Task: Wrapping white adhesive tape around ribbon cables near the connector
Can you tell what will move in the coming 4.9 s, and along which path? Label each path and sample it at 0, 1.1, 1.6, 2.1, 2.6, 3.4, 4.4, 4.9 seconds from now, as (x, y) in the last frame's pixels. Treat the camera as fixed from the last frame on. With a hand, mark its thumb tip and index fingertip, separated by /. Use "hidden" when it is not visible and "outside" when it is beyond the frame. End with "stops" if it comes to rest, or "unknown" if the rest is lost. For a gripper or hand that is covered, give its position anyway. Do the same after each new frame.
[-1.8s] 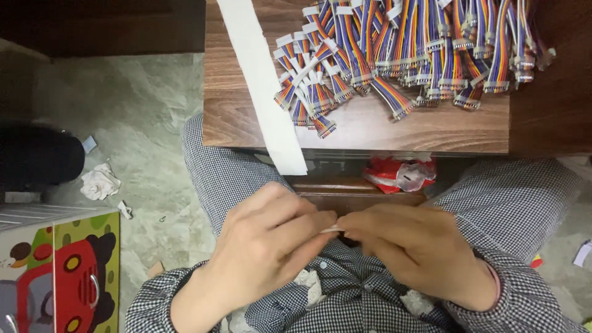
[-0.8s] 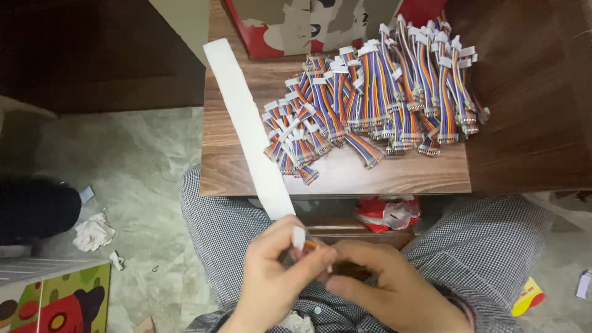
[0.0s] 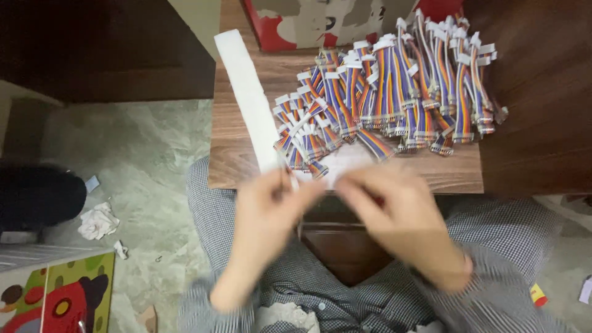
rainbow ribbon cable with white connectors: hidden (324, 215) (300, 239) (295, 199) (295, 196) (289, 198) (308, 193) (318, 198)
small piece of white adhesive tape: hidden hidden hidden hidden hidden hidden (307, 262) (287, 235)
left hand: (318, 189)/(298, 207) (323, 190)/(338, 169) (299, 249)/(304, 232) (273, 199)/(272, 195) (282, 212)/(283, 211) (270, 194)/(269, 196) (303, 272)/(296, 265) (290, 240)/(277, 220)
right hand: (343, 192)/(342, 186) (334, 227)/(322, 239) (311, 254)/(307, 257) (300, 203)/(293, 209) (298, 198)/(289, 204) (294, 196)/(286, 206) (314, 191)/(301, 199) (324, 204)/(312, 211)

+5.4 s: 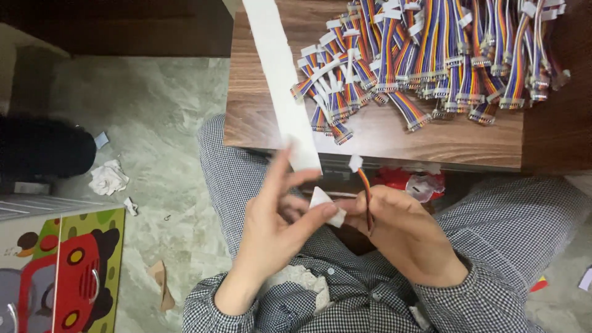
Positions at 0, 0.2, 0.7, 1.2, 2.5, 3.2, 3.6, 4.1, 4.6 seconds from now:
rainbow ribbon cable with white connectors: (366, 192) (362, 185) (347, 187) (340, 189) (361, 234) (354, 231) (358, 232) (362, 220) (347, 209)
small piece of white adhesive tape: (327, 206) (333, 205) (345, 206) (339, 200) (359, 226) (357, 230) (357, 231) hidden hidden
left hand: (329, 213)/(288, 144) (322, 209)/(328, 204) (352, 214)/(346, 211) (348, 202)/(339, 208) (357, 243)/(352, 233) (355, 236)/(355, 231) (361, 239)/(359, 231) (362, 222)/(351, 225) (360, 215)/(354, 213)
right hand: (377, 202)/(358, 209) (371, 195)/(352, 196) (355, 214)/(346, 193) (356, 219)/(344, 197) (373, 245)/(387, 240) (371, 243)/(370, 231) (377, 238)/(367, 225) (376, 230)/(368, 210) (364, 229)/(358, 216)

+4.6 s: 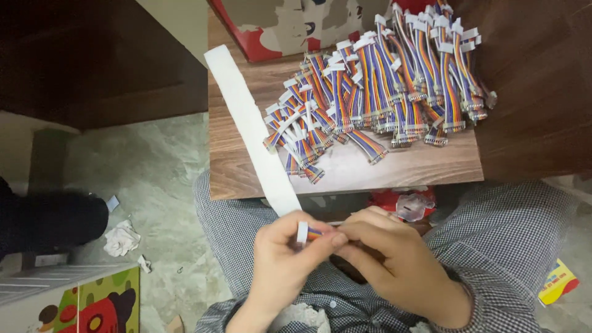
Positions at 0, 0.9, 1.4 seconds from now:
rainbow ribbon cable with white connectors: (324, 237) (304, 153) hidden
left hand: (338, 240)/(332, 239) (299, 134)/(302, 148) (301, 138)/(290, 111)
right hand: (341, 254)/(333, 242) (369, 105)/(377, 103) (358, 100)/(362, 99)

